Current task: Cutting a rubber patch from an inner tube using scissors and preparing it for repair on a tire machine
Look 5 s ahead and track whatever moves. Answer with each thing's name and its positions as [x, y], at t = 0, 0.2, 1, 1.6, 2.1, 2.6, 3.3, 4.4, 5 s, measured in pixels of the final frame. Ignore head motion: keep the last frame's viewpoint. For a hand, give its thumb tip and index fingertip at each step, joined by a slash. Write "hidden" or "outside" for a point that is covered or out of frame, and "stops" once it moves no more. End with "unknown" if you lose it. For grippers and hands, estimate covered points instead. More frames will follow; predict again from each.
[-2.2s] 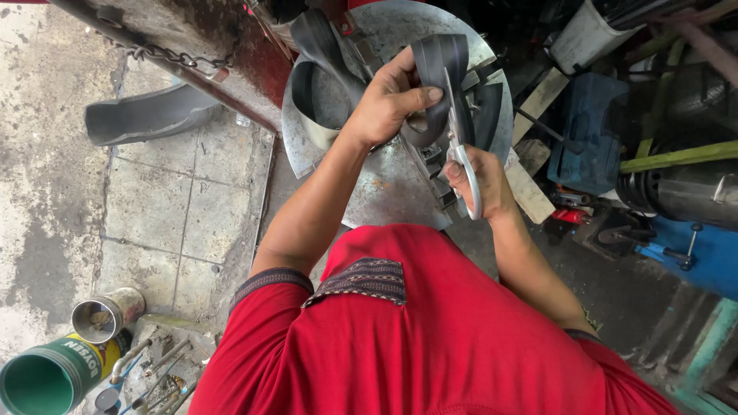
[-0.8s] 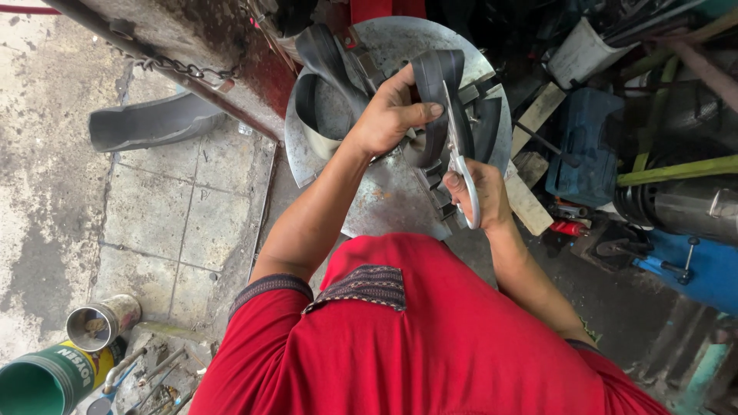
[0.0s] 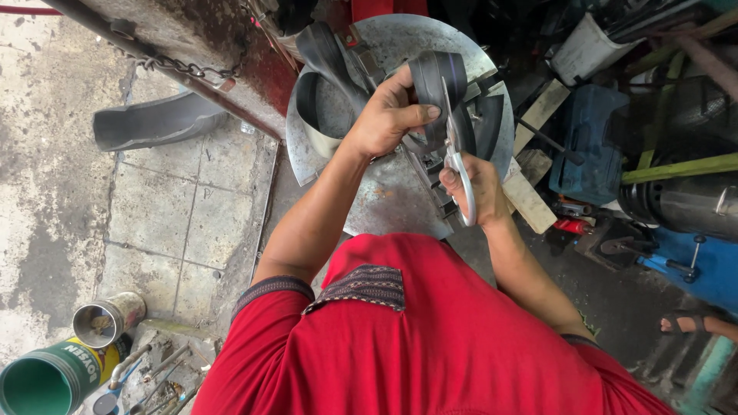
black inner tube rubber strip with purple line: [436, 90] [434, 94] [438, 93] [433, 85] [432, 91] [430, 82] [434, 101] [423, 85] [418, 78]
left hand: [437, 113]/[440, 83] [435, 115]/[440, 85] [440, 118]/[446, 87] [432, 100]/[434, 78] [435, 114]/[438, 84] [428, 92]/[427, 77] [439, 123]/[444, 94] [419, 96]/[417, 84] [420, 110]/[421, 87]
right hand: [442, 171]/[451, 185] [439, 173]/[455, 190] [443, 171]/[454, 185] [441, 173]/[461, 193] [439, 174]/[469, 189] [439, 176]/[470, 192] [440, 176]/[457, 191] [434, 176]/[466, 190] [430, 169]/[452, 185]

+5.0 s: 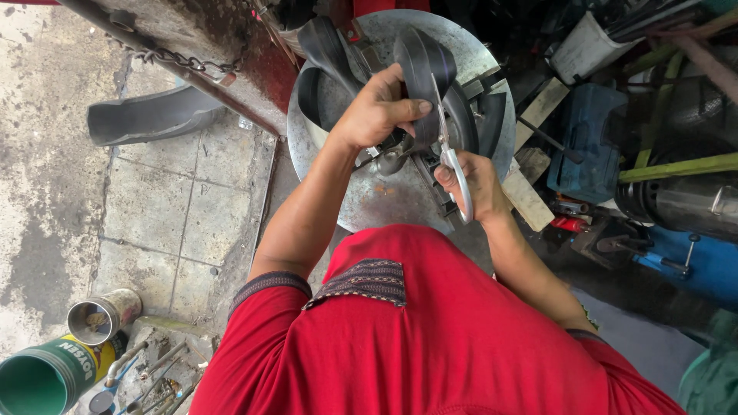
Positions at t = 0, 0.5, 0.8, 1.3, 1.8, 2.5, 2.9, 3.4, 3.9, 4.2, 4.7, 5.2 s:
white-handled scissors: [447, 150] [448, 147] [449, 147] [455, 146] [457, 141] [458, 137] [462, 135] [467, 128] [469, 126] [468, 127] [469, 121] [482, 114]
black inner tube rubber strip with purple line: [424, 76] [433, 69] [434, 67] [437, 71] [443, 70] [443, 75] [447, 80] [446, 83] stops
left hand: [426, 109]/[428, 85] [436, 99]/[431, 83] [439, 103]/[436, 82] [440, 114]/[443, 83] [444, 101]/[449, 78] [442, 113]/[447, 89] [443, 118]/[448, 94] [442, 125]/[447, 99] [436, 130]/[445, 102] [434, 130]/[444, 99] [430, 133]/[450, 99] [423, 127]/[447, 84]
right hand: [435, 168]/[456, 184] [436, 162]/[443, 178] [439, 162]/[445, 179] [442, 159]/[447, 179] [446, 153]/[446, 172] [447, 149]/[444, 169] [452, 145]/[445, 165] [455, 142]/[451, 164] [459, 144]/[452, 164] [456, 144]/[458, 167] [458, 141]/[456, 158] [472, 142]/[465, 164]

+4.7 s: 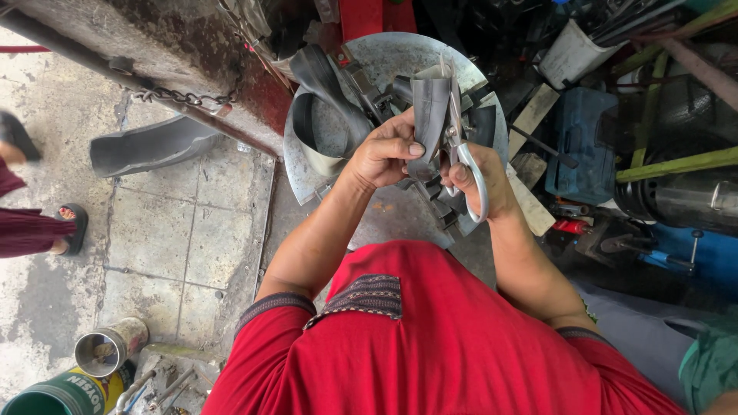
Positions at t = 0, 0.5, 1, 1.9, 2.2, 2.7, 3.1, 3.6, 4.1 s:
white-handled scissors: [459, 142] [470, 135] [484, 166] [501, 185] [470, 190] [436, 190] [433, 164] [432, 153] [426, 155]
black inner tube rubber strip with purple line: [429, 113] [430, 111] [440, 71] [476, 102] [445, 95] [421, 94] [418, 79] [416, 69] [410, 65]
left hand: [420, 157]/[438, 124] [414, 151]/[434, 109] [443, 114]/[442, 55] [485, 132]/[462, 120] [448, 126]/[420, 108] [421, 136]/[386, 113] [420, 122]/[390, 35] [423, 111]/[387, 25] [418, 106]/[377, 24]
right hand: [449, 162]/[449, 177] [462, 162]/[458, 182] [457, 194]/[465, 195] [488, 207]/[500, 218] [460, 211]/[453, 210] [423, 212]/[417, 213] [421, 188]/[411, 184] [420, 174]/[412, 175] [412, 174]/[407, 176]

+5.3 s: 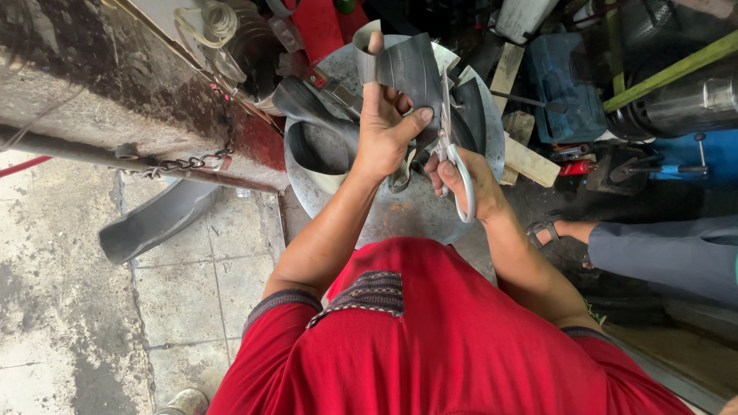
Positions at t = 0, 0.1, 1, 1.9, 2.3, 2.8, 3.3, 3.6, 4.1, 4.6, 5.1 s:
black inner tube rubber strip with purple line: [413, 71] [412, 71] [414, 70] [413, 67] [411, 67] [417, 73] [416, 71] [425, 77] [428, 82] [427, 80] [426, 69]
left hand: [429, 111]/[399, 84] [430, 111]/[399, 80] [420, 99]/[402, 86] [423, 94]/[398, 77] [417, 88]/[395, 78] [420, 105]/[402, 80] [419, 89]/[386, 100] [433, 99]/[401, 101] [438, 105]/[411, 96] [433, 95]/[414, 92] [434, 81]/[418, 83]
right hand: [439, 160]/[428, 171] [439, 161]/[429, 170] [440, 159]/[442, 180] [440, 162]/[434, 171] [437, 162]/[439, 180] [440, 161]/[442, 178] [443, 172]/[450, 186] [445, 169]/[448, 182] [450, 169]/[451, 180] [448, 169]/[449, 180] [448, 168]/[459, 185]

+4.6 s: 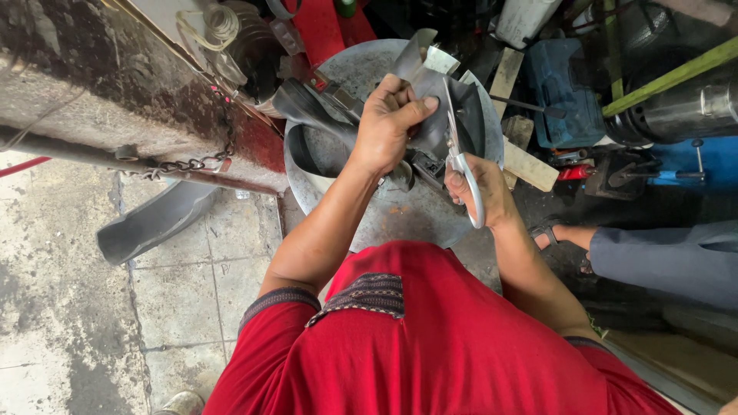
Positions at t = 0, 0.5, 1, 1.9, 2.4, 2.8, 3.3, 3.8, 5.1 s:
black inner tube rubber strip with purple line: [428, 86] [426, 75] [428, 74] [424, 65] [424, 64] [425, 67] [426, 70] [431, 75] [437, 85]
left hand: [434, 101]/[414, 98] [435, 87]/[419, 89] [442, 93]/[423, 92] [436, 88]/[422, 93] [442, 89]/[425, 91] [442, 96]/[424, 90] [441, 103]/[420, 96] [443, 113]/[428, 101] [450, 121]/[422, 112]
right hand: [448, 174]/[449, 185] [447, 174]/[459, 190] [452, 173]/[463, 190] [449, 173]/[456, 191] [449, 174]/[459, 192] [450, 175]/[456, 195] [453, 187]/[461, 202] [458, 193]/[449, 196] [456, 178]/[452, 190]

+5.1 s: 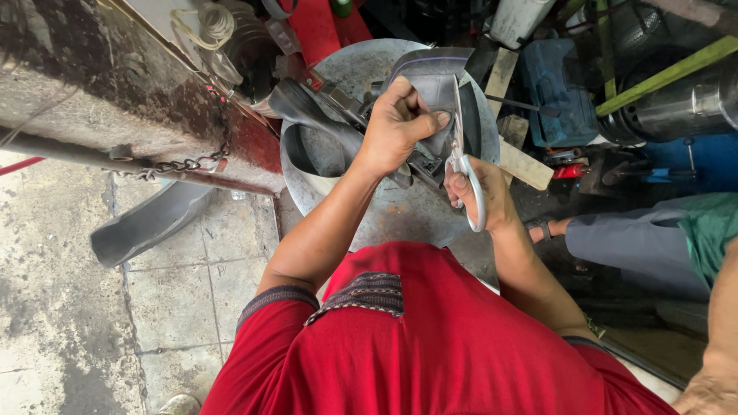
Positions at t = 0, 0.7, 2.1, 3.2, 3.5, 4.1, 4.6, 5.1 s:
black inner tube rubber strip with purple line: [434, 83] [436, 76] [433, 75] [451, 71] [447, 71] [449, 78] [441, 82] [441, 86]
left hand: [447, 119]/[419, 110] [439, 103]/[425, 101] [437, 92]/[417, 100] [459, 91]/[447, 28] [454, 92]/[441, 30] [463, 105]/[440, 89] [447, 101]/[442, 38] [449, 111]/[449, 43]

